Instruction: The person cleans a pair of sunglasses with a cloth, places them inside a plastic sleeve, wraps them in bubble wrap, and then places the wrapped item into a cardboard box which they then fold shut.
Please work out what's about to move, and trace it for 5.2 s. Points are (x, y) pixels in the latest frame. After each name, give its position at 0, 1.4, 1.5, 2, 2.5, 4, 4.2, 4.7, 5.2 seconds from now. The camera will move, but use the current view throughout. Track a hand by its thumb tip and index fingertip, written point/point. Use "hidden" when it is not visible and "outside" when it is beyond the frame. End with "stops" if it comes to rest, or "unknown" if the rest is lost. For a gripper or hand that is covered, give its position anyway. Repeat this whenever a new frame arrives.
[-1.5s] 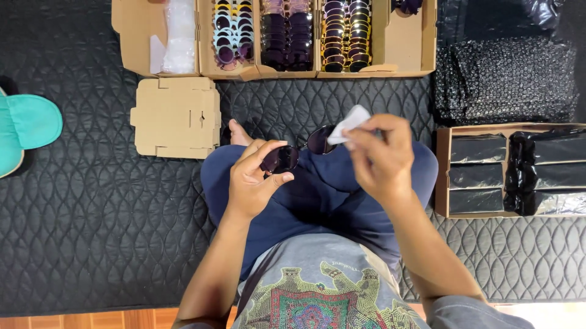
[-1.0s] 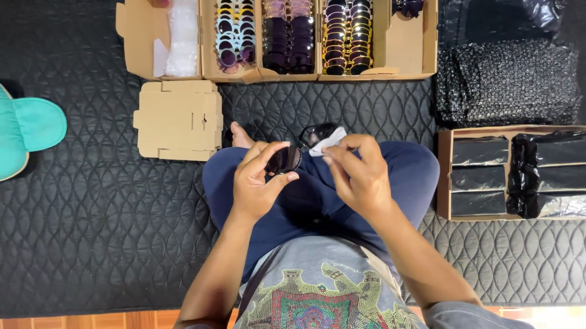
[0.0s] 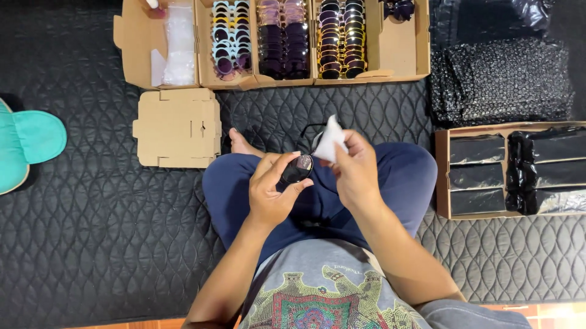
dark round sunglasses: (309, 156) (305, 151) (301, 149) (310, 142) (303, 127) stops
white cleaning cloth: (331, 141) (352, 132) (360, 135) (352, 151) (382, 119) (404, 118) (404, 107) (339, 127) (300, 134)
left hand: (312, 178)/(297, 152) (301, 173)/(287, 146) (297, 172)/(283, 145) (301, 177)/(293, 133) (293, 152)/(285, 116) (294, 151)/(287, 116) (295, 153)/(288, 118) (297, 151)/(288, 117) (304, 157)/(295, 118)
right hand: (330, 143)/(332, 140) (355, 125)/(369, 109) (371, 128)/(367, 119) (341, 134)/(336, 121) (374, 114)/(399, 93) (419, 100)/(415, 100) (411, 100)/(423, 96) (345, 131)/(335, 133) (316, 136)/(308, 138)

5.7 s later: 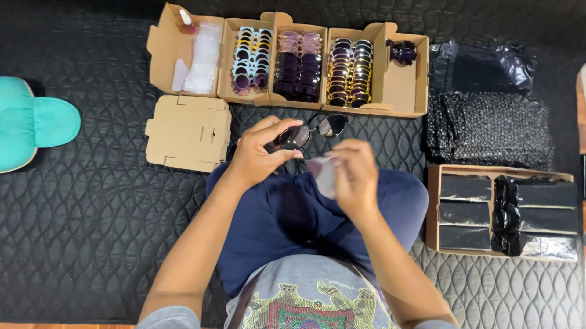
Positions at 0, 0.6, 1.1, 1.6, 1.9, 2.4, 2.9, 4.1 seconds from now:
dark round sunglasses: (313, 130) (320, 97) (313, 66) (344, 55) (347, 59) (348, 64) (305, 78) (309, 66)
white cleaning cloth: (323, 175) (353, 126) (347, 100) (353, 106) (352, 108) (351, 111) (352, 130) (364, 115)
left hand: (303, 154)/(299, 124) (288, 94)/(290, 77) (279, 69)/(273, 42) (302, 83)/(305, 59) (332, 100)/(334, 64) (310, 74)/(314, 63) (271, 57)/(277, 48) (283, 82)/(283, 77)
right hand: (340, 154)/(329, 154) (365, 97)/(350, 82) (359, 74)/(345, 50) (362, 48)/(352, 39) (359, 45)/(345, 36) (365, 49)/(354, 40) (355, 85)/(363, 68) (368, 73)/(374, 71)

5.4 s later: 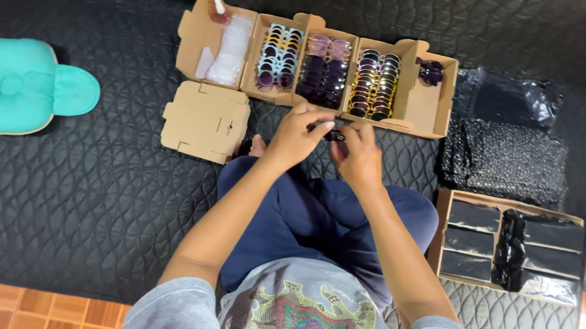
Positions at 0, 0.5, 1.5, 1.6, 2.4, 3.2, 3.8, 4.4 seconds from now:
dark round sunglasses: (330, 134) (349, 131) (362, 148) (361, 146) (360, 145) (334, 179) (331, 172) (328, 159)
white cleaning cloth: hidden (335, 164) (206, 80) (194, 72) (203, 61) stops
clear plastic sleeve: hidden hidden (234, 50) (234, 50) (235, 17) (308, 132) (309, 135) (326, 156)
left hand: (330, 124)/(332, 114) (336, 172)/(338, 165) (228, 52)/(215, 50) (229, 57)/(218, 53) (239, 50)/(232, 44) (319, 139)/(318, 132) (325, 158)/(318, 140) (349, 174)/(343, 163)
right hand: (334, 143)/(339, 130) (346, 135)/(354, 133) (357, 154)/(363, 151) (354, 153)/(360, 150) (354, 153)/(361, 150) (339, 188)/(338, 184) (351, 183)/(353, 170) (351, 178)/(357, 171)

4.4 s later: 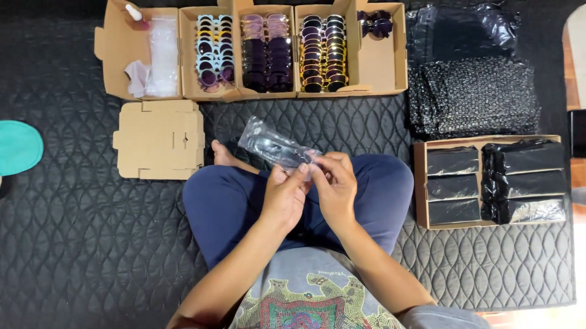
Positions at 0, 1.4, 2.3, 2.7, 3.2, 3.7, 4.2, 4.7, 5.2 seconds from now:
dark round sunglasses: (282, 154) (334, 187) (340, 224) (341, 228) (341, 227) (341, 227) (343, 226) (342, 226) (338, 216)
clear plastic sleeve: (279, 150) (336, 181) (341, 221) (341, 226) (341, 224) (341, 224) (344, 224) (342, 223) (338, 213)
left hand: (307, 162)/(300, 152) (328, 221)/(320, 179) (336, 200)/(337, 194) (337, 204)/(339, 198) (333, 203)/(338, 197) (333, 202)/(334, 200) (337, 204)/(338, 201) (331, 199)/(334, 198) (334, 205)/(334, 186)
right hand: (309, 166)/(313, 158) (344, 167)/(350, 160) (346, 201)/(346, 199) (347, 204)/(346, 202) (350, 205)/(348, 201) (351, 204)/(350, 201) (347, 200)/(345, 199) (349, 201)/(349, 201) (392, 159)/(387, 158)

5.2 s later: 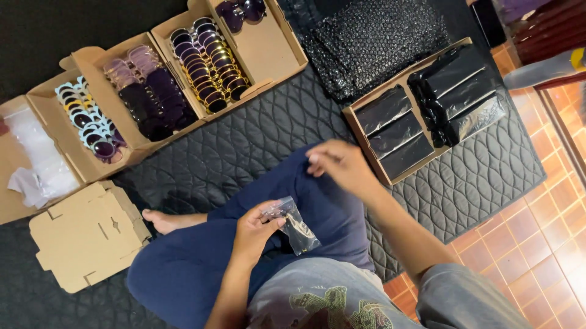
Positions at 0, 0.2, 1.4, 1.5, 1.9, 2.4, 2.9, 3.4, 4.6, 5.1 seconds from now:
dark round sunglasses: (295, 228) (291, 228) (278, 230) (280, 229) (297, 231) (326, 213) (325, 217) (325, 218) (320, 224) hidden
clear plastic sleeve: (293, 226) (289, 225) (277, 227) (278, 227) (295, 228) (325, 212) (324, 216) (323, 217) (320, 224) (320, 223)
black bubble wrap sheet: (375, 44) (375, 44) (384, 17) (381, 40) (326, 179) (327, 180) (327, 180) (327, 180) (322, 185) (315, 187)
left hand: (286, 220)/(279, 200) (275, 217)/(272, 203) (252, 222)/(251, 206) (254, 223)/(252, 207) (265, 233)/(263, 219) (296, 213)/(294, 201) (293, 214)/(277, 206) (301, 227)/(296, 219) (293, 227)/(294, 222) (289, 217)/(292, 214)
right hand: (312, 156)/(307, 156) (351, 68)/(353, 65) (390, 59)/(388, 56) (370, 103)/(366, 104) (338, 227)/(338, 228) (353, 226)/(366, 219) (339, 235)/(354, 227) (345, 231)/(351, 222) (349, 232)/(347, 224) (346, 225)/(341, 213)

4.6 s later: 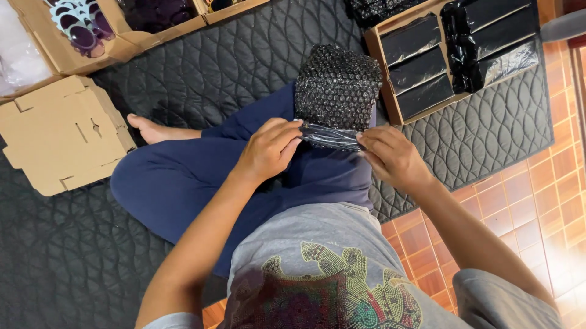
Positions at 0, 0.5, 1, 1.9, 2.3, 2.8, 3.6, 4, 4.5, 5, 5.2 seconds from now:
black bubble wrap sheet: (337, 96) (327, 101) (325, 99) (337, 102) (339, 101) (339, 104) stops
left hand: (300, 138)/(301, 133) (295, 132)/(298, 129) (290, 132)/(298, 125) (298, 118)/(297, 115) (318, 149)/(308, 128) (315, 148)/(307, 132) (311, 142)/(315, 131) (315, 151)/(312, 138) (310, 144)/(304, 139) (304, 135)/(306, 135) (303, 133)/(302, 131)
right hand: (361, 149)/(360, 141) (359, 142)/(355, 127) (351, 154)/(353, 128) (371, 148)/(367, 137) (371, 148)/(369, 137) (369, 151)/(367, 135) (369, 148)/(367, 137) (370, 145)/(361, 132) (369, 147)/(362, 131) (371, 136)/(380, 131) (372, 136)/(380, 126)

